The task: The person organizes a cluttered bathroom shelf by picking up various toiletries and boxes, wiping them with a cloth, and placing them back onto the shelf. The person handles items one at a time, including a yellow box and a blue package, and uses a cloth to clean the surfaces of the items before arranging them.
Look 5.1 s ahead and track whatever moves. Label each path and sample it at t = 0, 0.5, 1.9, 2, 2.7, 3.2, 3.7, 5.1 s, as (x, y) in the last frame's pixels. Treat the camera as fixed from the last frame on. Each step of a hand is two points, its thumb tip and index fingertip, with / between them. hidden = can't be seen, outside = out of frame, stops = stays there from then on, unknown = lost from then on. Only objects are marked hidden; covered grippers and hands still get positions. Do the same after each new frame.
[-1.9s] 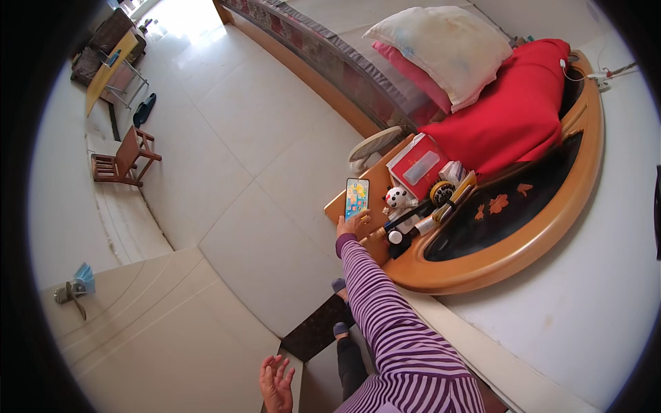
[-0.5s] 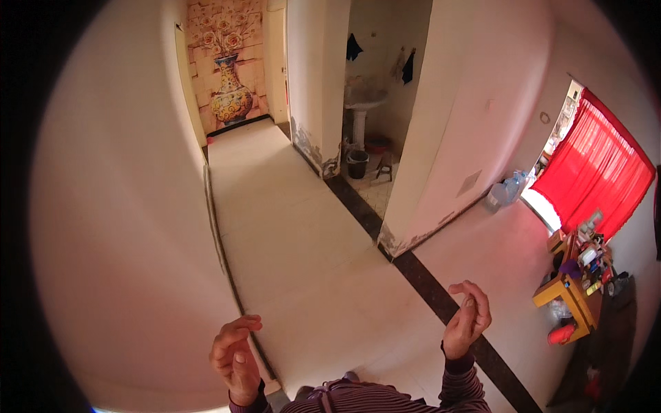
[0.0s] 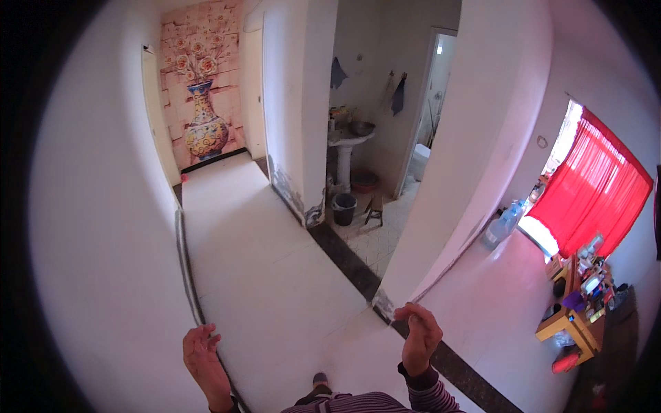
left hand: (196, 344)/(199, 328) (304, 184)/(308, 181) (334, 114)/(334, 113) (334, 114)/(333, 113) (335, 109)/(336, 110) (339, 105)/(338, 106) (338, 98)/(334, 96) (330, 118)/(329, 119)
right hand: (415, 318)/(408, 308) (400, 213)/(396, 208) (408, 126)/(406, 124) (406, 125)/(404, 124) (396, 120)/(394, 119) (375, 108)/(373, 107) (362, 97)/(359, 96) (332, 145)/(328, 143)

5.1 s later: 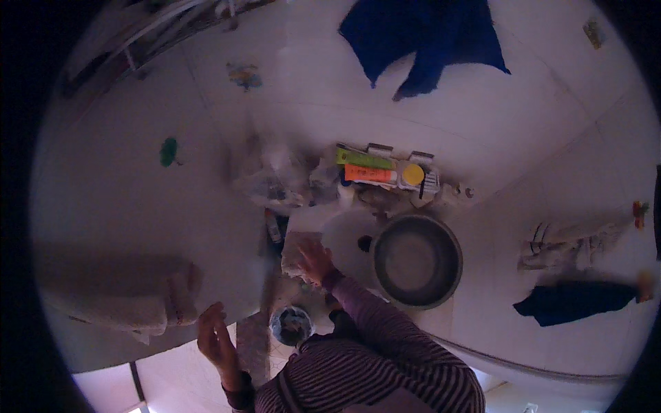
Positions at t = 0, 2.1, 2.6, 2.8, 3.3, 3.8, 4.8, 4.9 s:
metal wash basin: (416, 261) (396, 346) (386, 291) (391, 277) (403, 280) (401, 325) stops
left hand: (215, 321)/(220, 313) (357, 364)/(362, 352) (307, 355)/(308, 349) (306, 351)/(307, 345) (299, 353)/(302, 347) (311, 358)/(312, 345) unknown
right hand: (300, 267)/(301, 248) (378, 373)/(379, 371) (371, 320)/(377, 313) (380, 299)/(388, 295) (390, 289)/(394, 289) (340, 345)/(342, 342) unknown

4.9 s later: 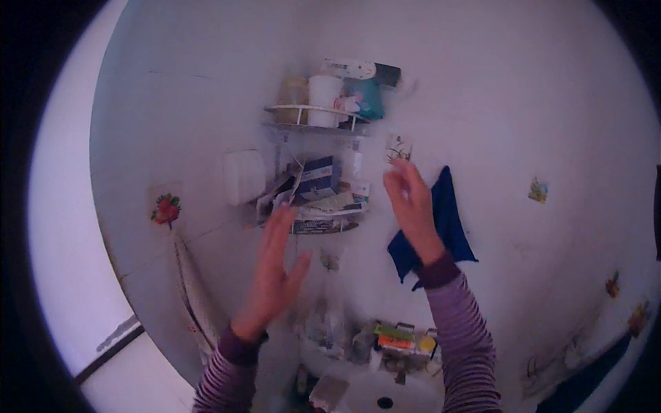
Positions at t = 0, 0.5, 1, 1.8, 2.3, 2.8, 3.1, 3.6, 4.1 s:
white cup with toothbrush: (324, 100) (323, 99) (362, 70) (394, 88) (436, 238) (412, 398) (407, 402) (396, 400) (399, 399)
yellowish translucent cup with toothbrush: (293, 100) (293, 100) (299, 96) (330, 60) (391, 241) (366, 389) (369, 399) (373, 398) (377, 401)
left hand: (307, 256)/(294, 212) (284, 115)/(269, 96) (306, 94)/(285, 82) (343, 39)/(331, 41) (404, 260)/(390, 232) (375, 400)/(367, 382) (377, 404)/(371, 392) (382, 398)/(378, 391) (384, 404)/(382, 393)
right hand: (390, 177)/(396, 160) (310, 90)/(344, 86) (359, 50)/(380, 53) (387, 70)/(406, 73) (430, 252)/(457, 224) (395, 405)/(420, 395) (391, 405)/(410, 401) (381, 405)/(402, 400) (390, 406)/(410, 400)

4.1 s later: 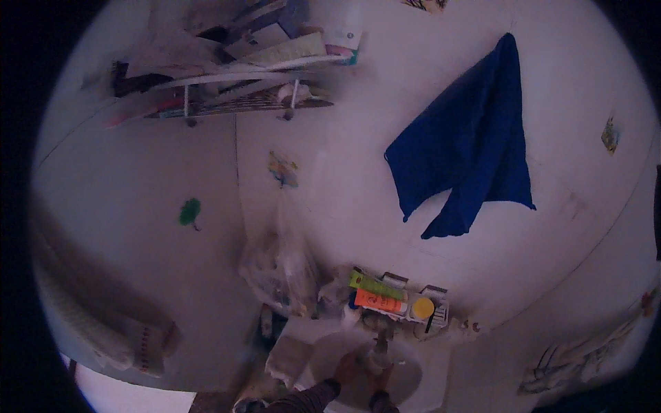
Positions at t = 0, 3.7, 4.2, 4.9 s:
right hand: (368, 367)/(389, 360) outside outside unknown

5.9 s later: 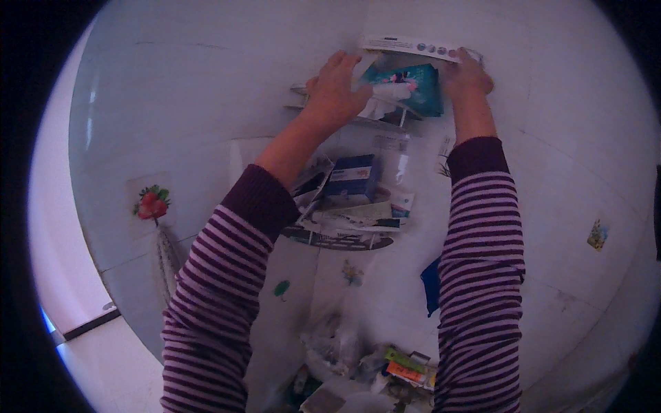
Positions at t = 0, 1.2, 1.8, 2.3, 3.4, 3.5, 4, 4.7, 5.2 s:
long white and dark toothpaste box: (415, 49) outside outside hidden hidden hidden hidden hidden hidden
teal pack of wipes: (403, 90) hidden hidden hidden (392, 71) (393, 70) (394, 74) (448, 68) (490, 172)
flat yellow and white box: (362, 67) hidden hidden hidden (358, 60) (359, 59) (340, 55) (322, 35) (311, 176)
left hand: (366, 87)/(355, 58) outside outside outside (365, 88)/(358, 61) (363, 86)/(355, 60) (352, 84)/(327, 53) (347, 35)/(316, 18) (270, 180)/(306, 157)
right hand: (451, 61)/(463, 53) outside outside (315, 387)/(319, 378) (401, 71)/(423, 74) (400, 68)/(423, 71) (413, 66)/(430, 72) (491, 79)/(489, 87) (538, 222)/(532, 207)

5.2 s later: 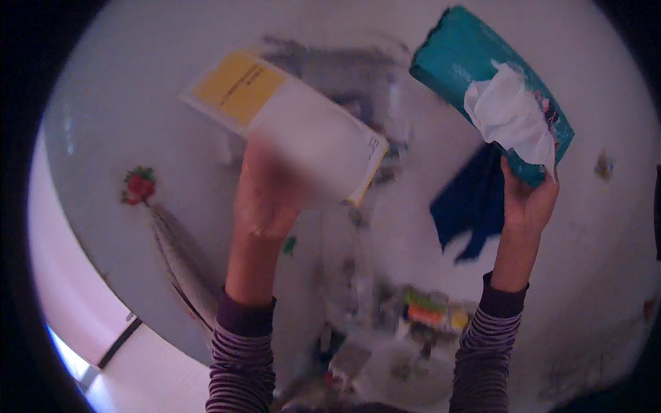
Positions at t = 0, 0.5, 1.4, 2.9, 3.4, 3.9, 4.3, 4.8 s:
teal pack of wipes: (494, 95) (442, 364) (414, 382) stops
flat yellow and white box: (286, 124) (343, 353) hidden hidden (355, 352) (355, 352) (355, 352) hidden
small beige cleaning cloth: (349, 362) (349, 362) (349, 362) (349, 362) (349, 362) (349, 362) (348, 354) (351, 344)
left hand: (242, 140)/(280, 106) (350, 365)/(352, 354) (389, 354)/(393, 353) (319, 322)/(327, 307) (289, 333)/(298, 322) (268, 345)/(271, 327) (281, 358)/(288, 353) (283, 362)/(284, 353)
right hand: (553, 152)/(544, 135) (465, 392)/(465, 381) (432, 368)/(438, 367) (337, 42)/(340, 47) (411, 56)/(413, 45) (450, 306)/(455, 297) (351, 358)/(359, 345) (358, 343)/(359, 337)

